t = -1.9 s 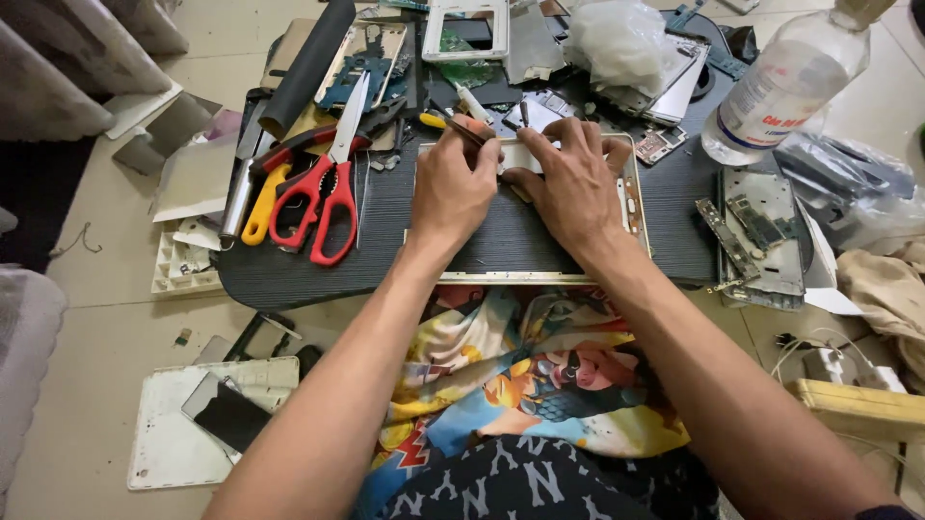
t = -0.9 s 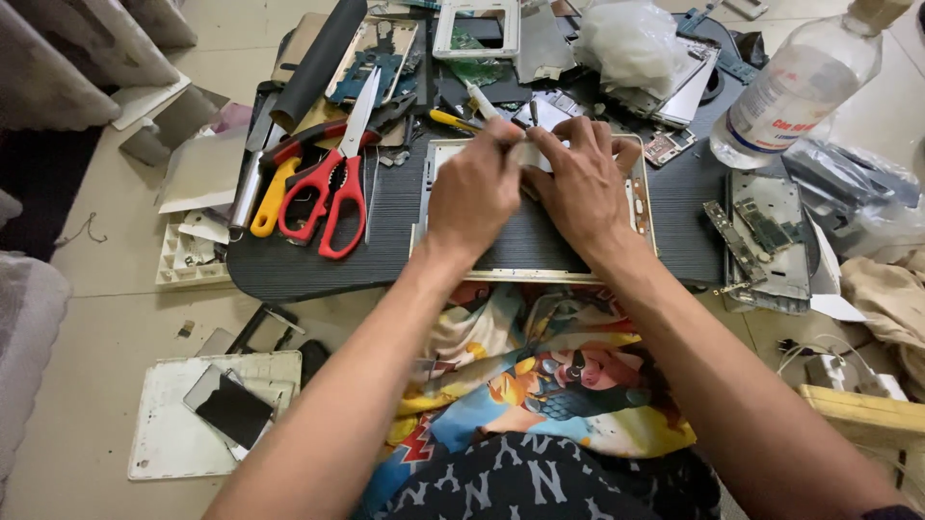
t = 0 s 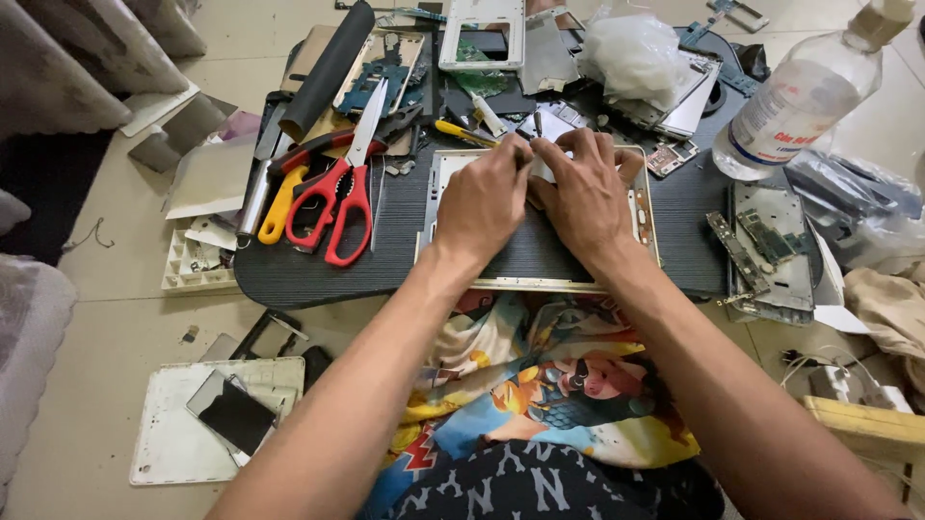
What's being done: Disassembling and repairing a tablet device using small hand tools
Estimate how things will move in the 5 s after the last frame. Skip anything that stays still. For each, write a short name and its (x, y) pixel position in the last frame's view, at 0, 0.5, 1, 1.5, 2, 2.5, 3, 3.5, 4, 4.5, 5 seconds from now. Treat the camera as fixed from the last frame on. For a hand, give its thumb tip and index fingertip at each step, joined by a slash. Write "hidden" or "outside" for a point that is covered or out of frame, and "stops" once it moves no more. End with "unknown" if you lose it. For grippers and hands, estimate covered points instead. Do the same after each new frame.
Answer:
metal tweezers: (519, 155) (520, 155) (490, 143) (489, 140) (510, 156) (522, 153) (486, 129) (525, 155) (504, 134) (531, 150) (514, 146)
left hand: (524, 163)/(528, 158) (532, 167)/(534, 161) (512, 157)/(510, 150) (515, 157)/(512, 151) (528, 165)/(527, 163) (531, 149)/(528, 155) (513, 132)/(505, 142) (538, 152)/(529, 159) (535, 135)/(531, 145) (548, 151)/(546, 162) (541, 141)/(535, 148)
right hand: (533, 181)/(538, 147) (535, 179)/(540, 147) (524, 178)/(537, 144) (525, 178)/(538, 144) (540, 185)/(541, 149) (588, 176)/(593, 132) (584, 175)/(607, 133) stops

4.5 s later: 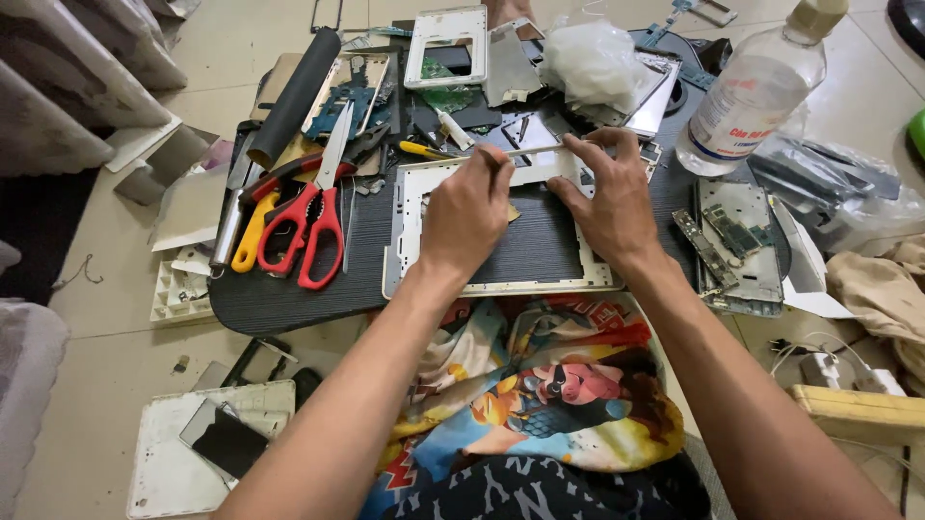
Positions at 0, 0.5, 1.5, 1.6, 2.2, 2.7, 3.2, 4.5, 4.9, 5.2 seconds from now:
metal tweezers: (491, 160) (474, 159) (503, 146) (526, 142) (525, 146) (527, 143) (567, 156) (517, 142) (554, 158) (566, 174)
left hand: (508, 161)/(508, 171) (498, 152)/(495, 159) (537, 147)/(531, 147) (559, 149)/(551, 150) (550, 150)/(545, 151) (553, 148)/(548, 148) (583, 160)/(574, 158) (552, 147)/(548, 149) (572, 161)/(567, 161) (575, 170)/(577, 165)
right hand: (551, 180)/(565, 136) (550, 181)/(565, 137) (550, 185)/(567, 136) (555, 188)/(568, 136) (559, 187)/(571, 136) (561, 187)/(572, 136) (570, 178)/(572, 137) (556, 185)/(571, 137) (564, 173)/(572, 138) (565, 181)/(600, 123)

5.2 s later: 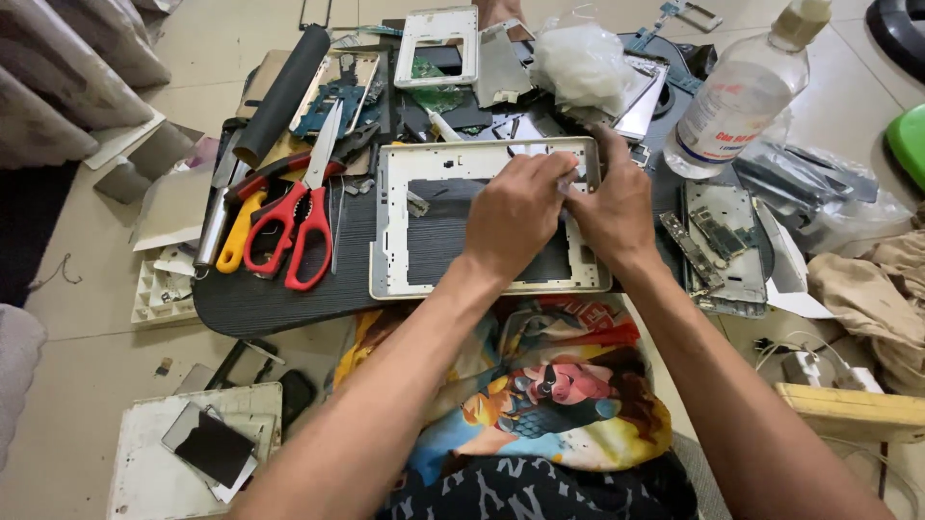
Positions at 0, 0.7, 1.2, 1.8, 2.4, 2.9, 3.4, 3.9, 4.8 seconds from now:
white tablet frame: (490, 218) (499, 224) (477, 148) (434, 191) (439, 214) stops
metal tweezers: (561, 176) (493, 126) (322, 156) (365, 281) (446, 216) (460, 224) (463, 222) (454, 220) (453, 220)
left hand: (570, 172)/(572, 168) (531, 126)/(532, 130) (362, 139)/(373, 137) (395, 278)/(398, 282) (482, 216)/(482, 220) (490, 229)/(489, 229) (499, 232)/(499, 240) (496, 230)/(492, 230) (491, 232)/(488, 232)
right hand: (560, 183)/(595, 126) (556, 180)/(599, 135) (593, 121)/(611, 104) (542, 239)/(530, 217) (517, 248)/(568, 167) (527, 250)/(576, 174) (528, 250)/(571, 174) (527, 250)/(567, 176) (525, 251)/(564, 177)

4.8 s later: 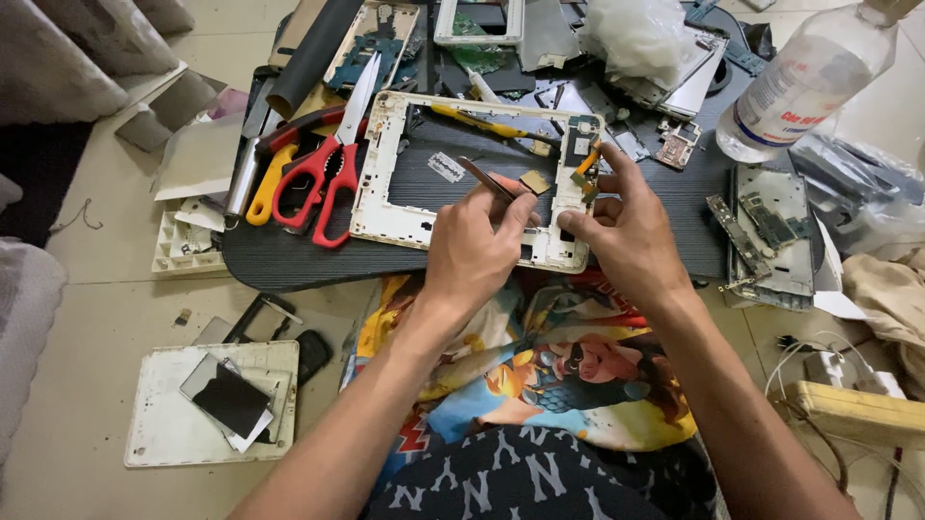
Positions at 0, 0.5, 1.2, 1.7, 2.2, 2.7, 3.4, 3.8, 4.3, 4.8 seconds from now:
metal tweezers: (494, 185) (494, 185) (492, 185) (491, 187) (501, 194) (460, 196) (396, 191) (402, 191) (429, 209) (392, 168)
left hand: (535, 198)/(528, 200) (535, 200)/(529, 200) (532, 200)/(528, 203) (531, 197)/(527, 204) (533, 203)/(529, 206) (499, 189)/(496, 189) (434, 200)/(438, 204) (437, 199)/(439, 203) (456, 204)/(456, 207) (431, 185)/(433, 191)
right hand: (562, 221)/(606, 149) (563, 221)/(608, 148) (562, 220)/(606, 148) (562, 220)/(607, 149) (563, 220)/(606, 148) (561, 221)/(609, 147) (550, 191)/(620, 134) (552, 193)/(621, 135) (547, 193)/(612, 132) (551, 185)/(608, 127)

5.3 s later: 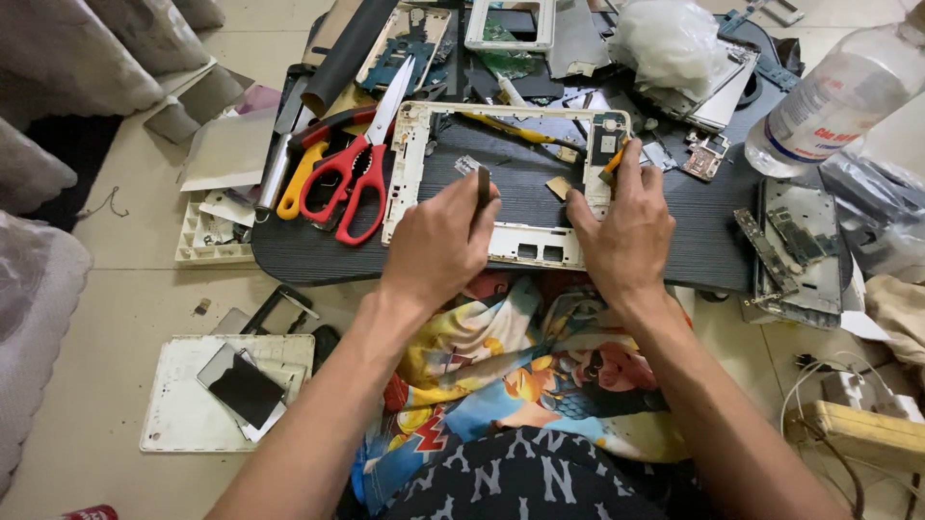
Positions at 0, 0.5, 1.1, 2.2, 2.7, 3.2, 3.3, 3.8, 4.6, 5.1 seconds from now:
metal tweezers: (483, 192) (422, 159) (469, 177) (468, 169) (483, 173) (469, 169) (470, 167) (476, 172) stops
left hand: (494, 196)/(492, 201) (462, 165)/(471, 172) (500, 192)/(497, 198) (502, 184)/(501, 193) (512, 194)/(511, 197) (502, 181)/(500, 189) (504, 184)/(504, 194) stops

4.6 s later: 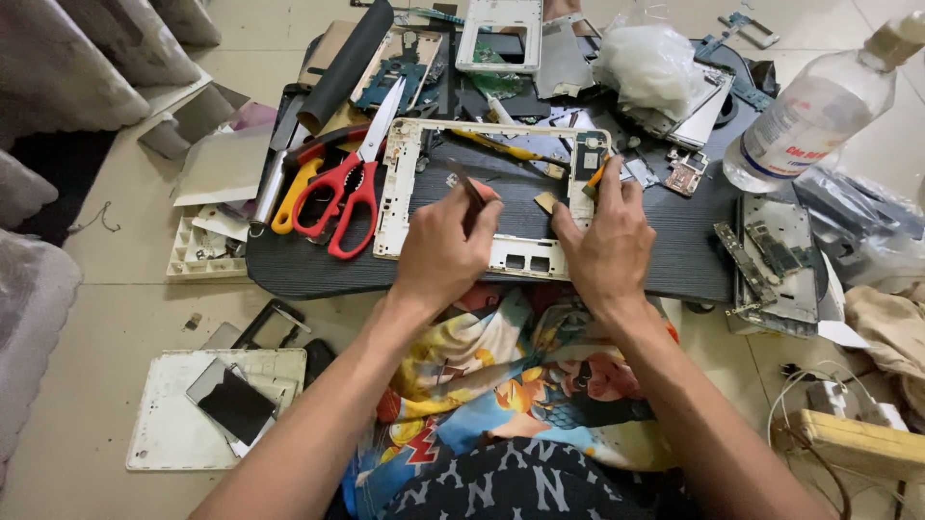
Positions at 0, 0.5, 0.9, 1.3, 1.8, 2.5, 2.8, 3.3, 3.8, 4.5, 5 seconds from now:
metal tweezers: (471, 189) (470, 185) (482, 189) (471, 180) (460, 179) (509, 200) (500, 217) (367, 172) (390, 184) (445, 202) (353, 180)
left hand: (495, 205)/(497, 210) (496, 201)/(499, 207) (504, 207)/(502, 212) (494, 202)/(498, 209) (491, 196)/(494, 204) (516, 213)/(514, 209) (514, 214)/(516, 212) (413, 178)/(418, 187) (437, 197)/(434, 200) (459, 205)/(456, 205) (410, 186)/(413, 196)

